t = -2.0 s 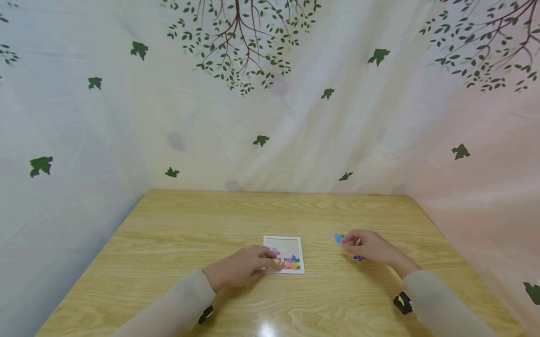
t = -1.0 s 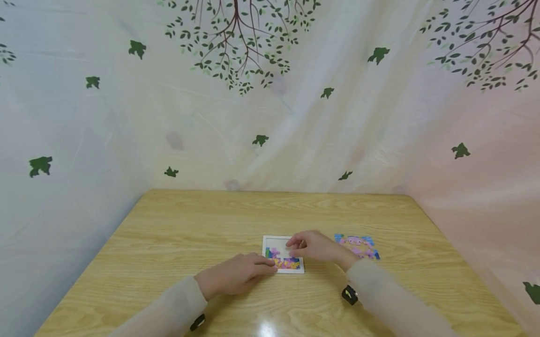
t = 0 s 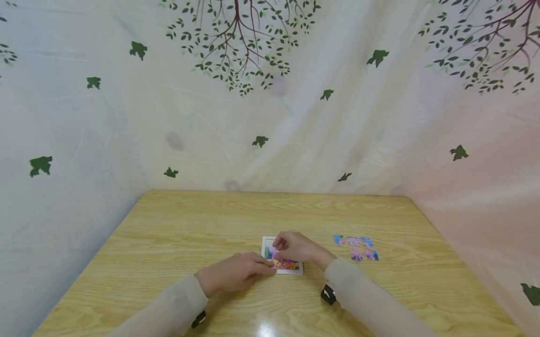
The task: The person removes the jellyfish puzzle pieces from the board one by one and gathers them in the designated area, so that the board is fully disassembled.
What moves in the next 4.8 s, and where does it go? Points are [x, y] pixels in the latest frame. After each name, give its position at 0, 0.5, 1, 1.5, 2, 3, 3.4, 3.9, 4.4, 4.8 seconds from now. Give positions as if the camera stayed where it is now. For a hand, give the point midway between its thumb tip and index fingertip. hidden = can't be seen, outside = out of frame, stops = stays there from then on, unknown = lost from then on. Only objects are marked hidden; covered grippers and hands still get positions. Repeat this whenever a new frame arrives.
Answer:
green and pink puzzle piece: [272, 252] [272, 252] [279, 248] [310, 248] [339, 251] [342, 253] stops
right hand: [276, 253] [272, 250] [280, 245] [309, 245] [338, 248] [341, 250] [336, 247] [312, 252] [295, 263] [296, 263]

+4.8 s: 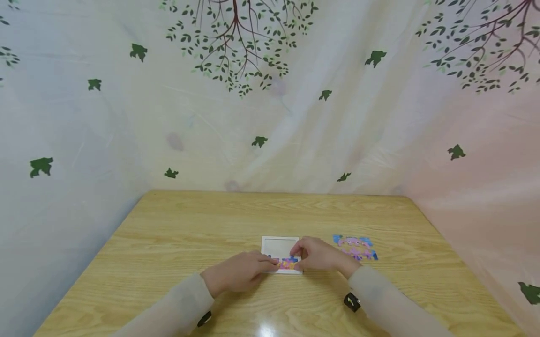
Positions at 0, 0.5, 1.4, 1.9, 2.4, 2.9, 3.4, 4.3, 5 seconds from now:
blue and orange corner puzzle piece: [294, 263] [294, 262] [310, 260] [348, 264] [374, 267] [374, 267] [374, 267] hidden [375, 269]
right hand: [294, 262] [294, 261] [310, 256] [349, 260] [373, 264] [373, 265] [372, 262] [310, 259] [281, 265]

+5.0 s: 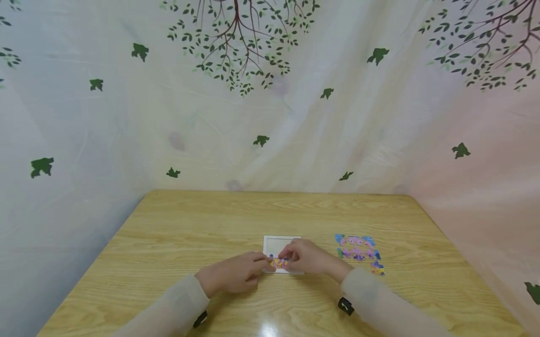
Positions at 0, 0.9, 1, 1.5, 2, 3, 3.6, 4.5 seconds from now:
pink and orange edge puzzle piece: [284, 263] [282, 261] [283, 261] [302, 261] [346, 263] [361, 269] stops
right hand: [283, 264] [283, 261] [283, 261] [303, 258] [346, 262] [360, 267] [339, 257] [278, 259]

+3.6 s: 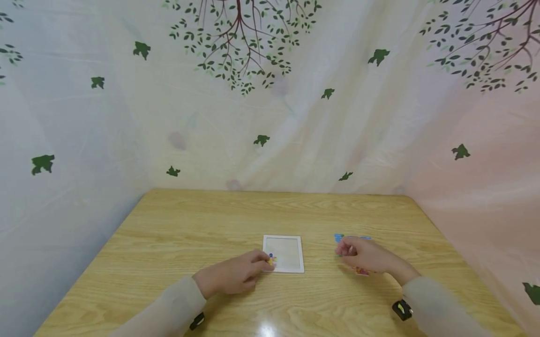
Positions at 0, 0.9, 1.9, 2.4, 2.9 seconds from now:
orange corner puzzle piece with blue tab: [272, 261] [272, 261] [272, 260] [290, 258] [330, 257]
right hand: [339, 257] [278, 259] [275, 255] [292, 251] [330, 252]

